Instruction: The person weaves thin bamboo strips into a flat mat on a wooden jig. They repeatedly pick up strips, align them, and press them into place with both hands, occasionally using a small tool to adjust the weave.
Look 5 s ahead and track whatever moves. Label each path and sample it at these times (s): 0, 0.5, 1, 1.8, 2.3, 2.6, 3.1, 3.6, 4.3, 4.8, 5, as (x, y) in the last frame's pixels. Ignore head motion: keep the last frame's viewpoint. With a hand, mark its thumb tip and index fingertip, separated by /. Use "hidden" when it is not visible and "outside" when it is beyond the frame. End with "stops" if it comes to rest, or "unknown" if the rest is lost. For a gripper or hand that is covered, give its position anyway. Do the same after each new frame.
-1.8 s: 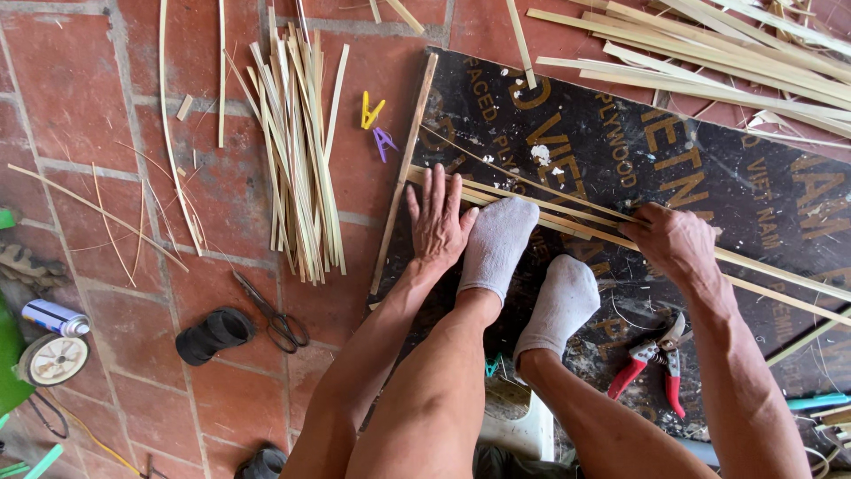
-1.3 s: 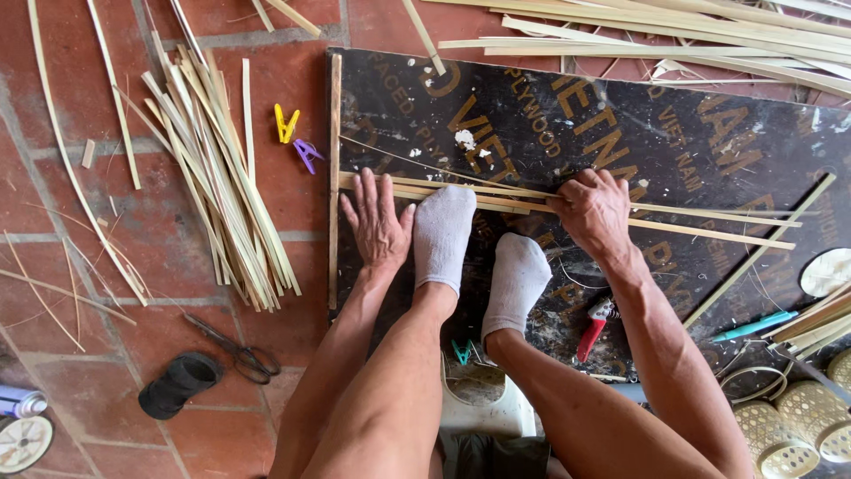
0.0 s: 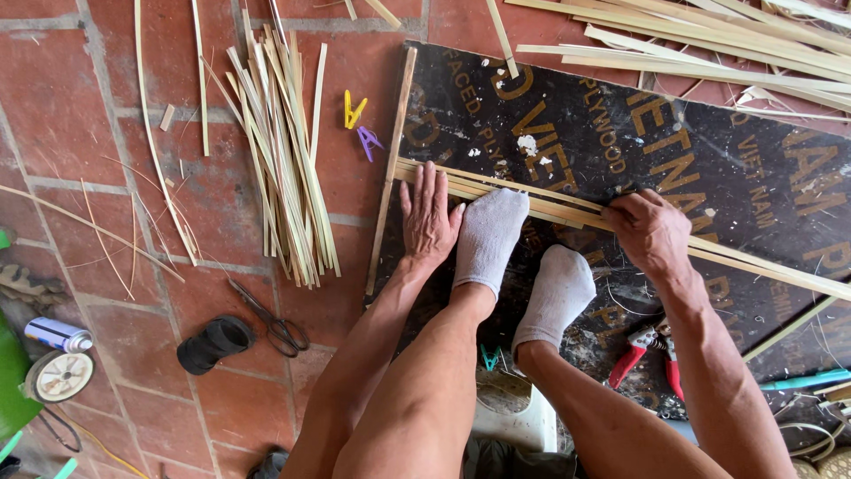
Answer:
long thin bamboo strip: hidden hidden hidden hidden (833, 79) outside (661, 189) (634, 207) (648, 208) (658, 194) (652, 196)
right hand: (609, 212)/(615, 208) (600, 216)/(605, 213) (592, 215)/(602, 215) (587, 215)/(598, 219) outside/(849, 79) outside (639, 182)/(642, 178) (594, 201)/(600, 197) (625, 205)/(642, 195) (667, 213)/(695, 195) (696, 234)/(710, 231)

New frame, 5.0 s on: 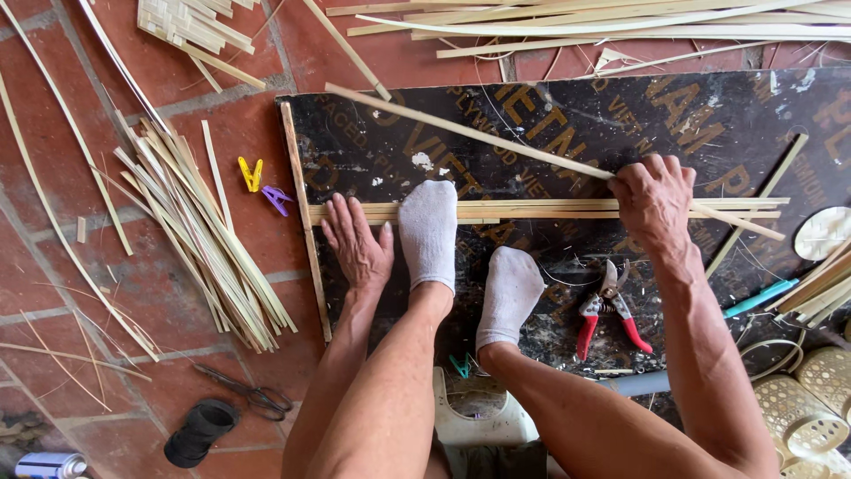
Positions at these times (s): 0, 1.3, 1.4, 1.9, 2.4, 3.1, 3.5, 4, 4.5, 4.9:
long thin bamboo strip: (558, 161) (549, 168) (552, 171) (548, 180) (545, 191) stops
long thin bamboo strip: hidden hidden hidden hidden hidden (676, 22) outside (542, 155) (539, 171) (538, 173)
right hand: (610, 184)/(620, 178) (590, 169)/(597, 168) (594, 171)/(601, 170) (587, 178)/(592, 175) (543, 192)/(548, 187) (672, 23)/outside outside (562, 154)/(565, 149) (558, 173)/(562, 168) (558, 174)/(562, 172)

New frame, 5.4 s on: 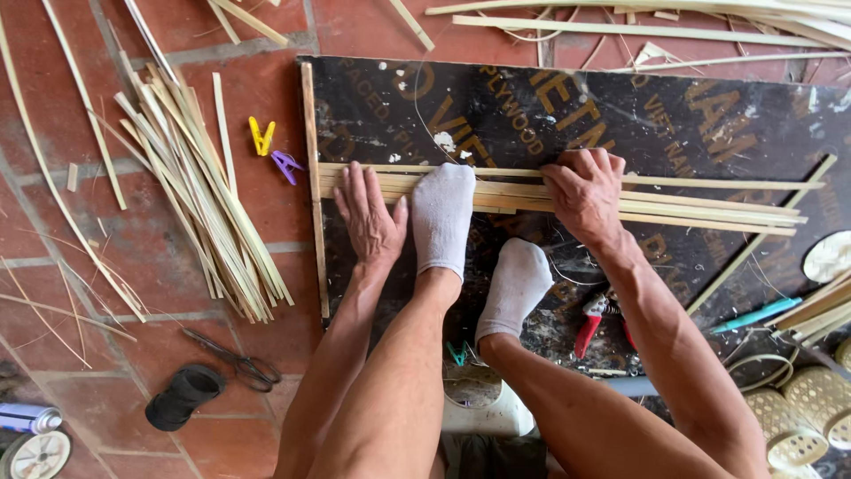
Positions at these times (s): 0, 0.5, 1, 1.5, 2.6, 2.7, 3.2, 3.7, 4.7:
long thin bamboo strip: hidden hidden hidden outside (561, 183) (545, 163) (492, 206) outside (225, 407)
left hand: (404, 198)/(366, 168) (403, 198)/(364, 169) (402, 197)/(365, 166) (405, 196)/(367, 165) (401, 196)/(373, 167) (398, 199)/(373, 170) (412, 183)/(427, 172) (453, 242)/(455, 229) (365, 225)/(338, 199)
right hand: (547, 176)/(545, 169) (539, 183)/(542, 179) (646, 58)/(648, 59) (687, 38)/(686, 32) (567, 188)/(572, 182) (575, 190)/(579, 180) (546, 219)/(532, 197) (709, 66)/(708, 44) (599, 147)/(597, 138)

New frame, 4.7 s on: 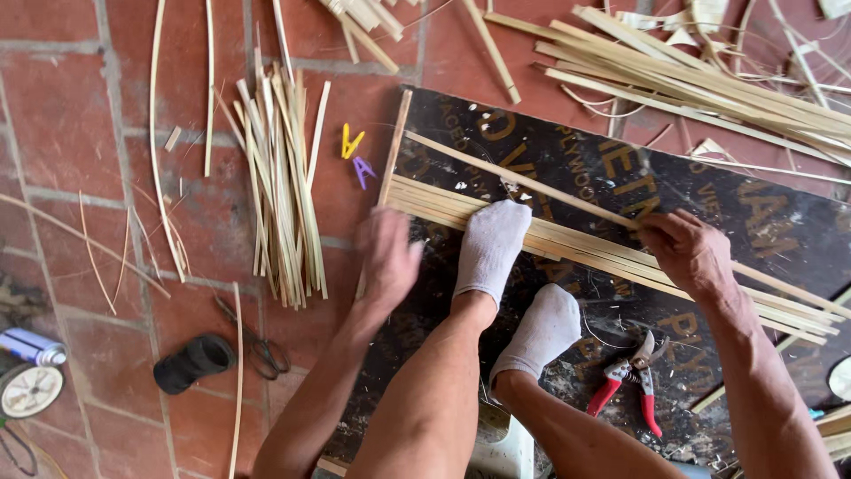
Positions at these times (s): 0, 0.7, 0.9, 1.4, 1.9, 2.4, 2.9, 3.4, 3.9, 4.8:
long thin bamboo strip: (628, 224) (618, 238) (611, 241) (611, 247) (611, 247) hidden hidden hidden hidden hidden
long thin bamboo strip: hidden hidden hidden hidden (800, 137) (600, 229) (611, 233) (615, 241) (617, 247) (617, 240)
left hand: (413, 249)/(397, 220) (468, 228)/(454, 192) (461, 228)/(450, 195) (456, 231)/(445, 197) (456, 231)/(444, 196) (461, 224)/(448, 189) (464, 224)/(449, 187) (463, 226)/(444, 191) (456, 226)/(439, 190) (456, 221)/(440, 183)
right hand: (649, 230)/(648, 221) (617, 243)/(620, 232) (599, 243)/(606, 239) (639, 212)/(643, 224) (842, 124)/(829, 138) (624, 232)/(625, 226) (638, 241)/(639, 239) (609, 239)/(613, 232) (574, 262)/(596, 233) (576, 259)/(593, 227)

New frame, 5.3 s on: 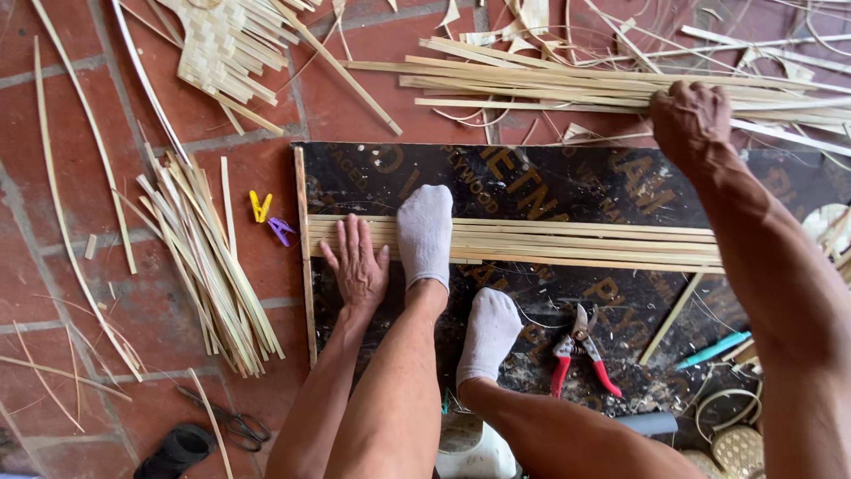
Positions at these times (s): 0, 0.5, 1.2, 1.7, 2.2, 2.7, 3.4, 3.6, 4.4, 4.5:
long thin bamboo strip: (645, 101) (530, 166) (524, 197) (525, 201) (526, 215) stops
long thin bamboo strip: hidden hidden hidden hidden hidden hidden (622, 90) (627, 93) (597, 65) (628, 64)
left hand: (386, 246)/(359, 218) (396, 225)/(367, 195) (399, 222)/(368, 192) (399, 224)/(369, 194) (395, 230)/(362, 203) (395, 230)/(361, 205) (391, 226)/(356, 204) (391, 224)/(357, 199) (397, 216)/(358, 187) (397, 216)/(358, 188)
right hand: (657, 99)/(660, 102) (546, 167)/(543, 162) (534, 198)/(530, 192) (526, 206)/(520, 195) (507, 213)/(507, 205) (502, 224)/(500, 213) (643, 86)/(648, 95) (648, 92)/(658, 92) (645, 77)/(652, 71) (652, 76)/(652, 67)

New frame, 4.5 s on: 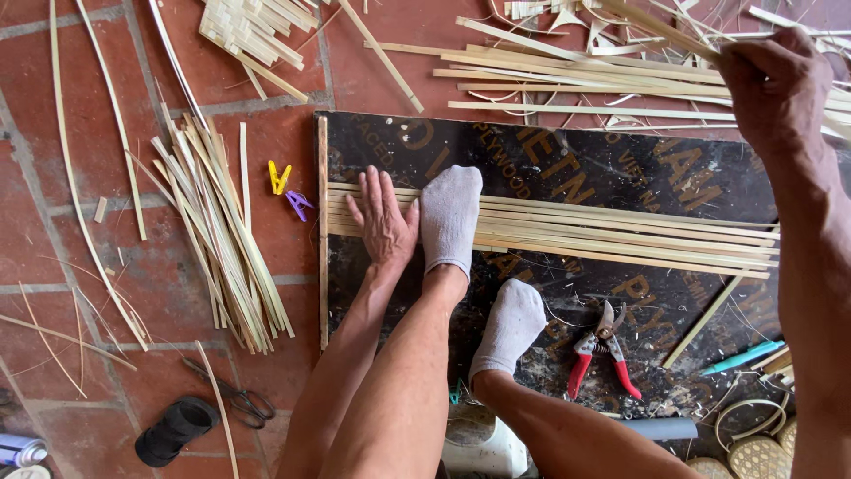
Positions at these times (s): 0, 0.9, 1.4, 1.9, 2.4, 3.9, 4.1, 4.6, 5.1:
long thin bamboo strip: (691, 44) (703, 67) (674, 86) (572, 177) (551, 185) (552, 198) stops
long thin bamboo strip: hidden hidden hidden (636, 32) (636, 32) (636, 32) (701, 76) (655, 99) (561, 171)
right hand: (718, 59)/(718, 49) (689, 64)/(693, 63) (674, 89)/(666, 95) (588, 181)/(593, 177) (566, 186)/(568, 182) (659, 112)/(658, 113) (709, 71)/(715, 70) (673, 111)/(674, 113) (658, 171)/(667, 171)

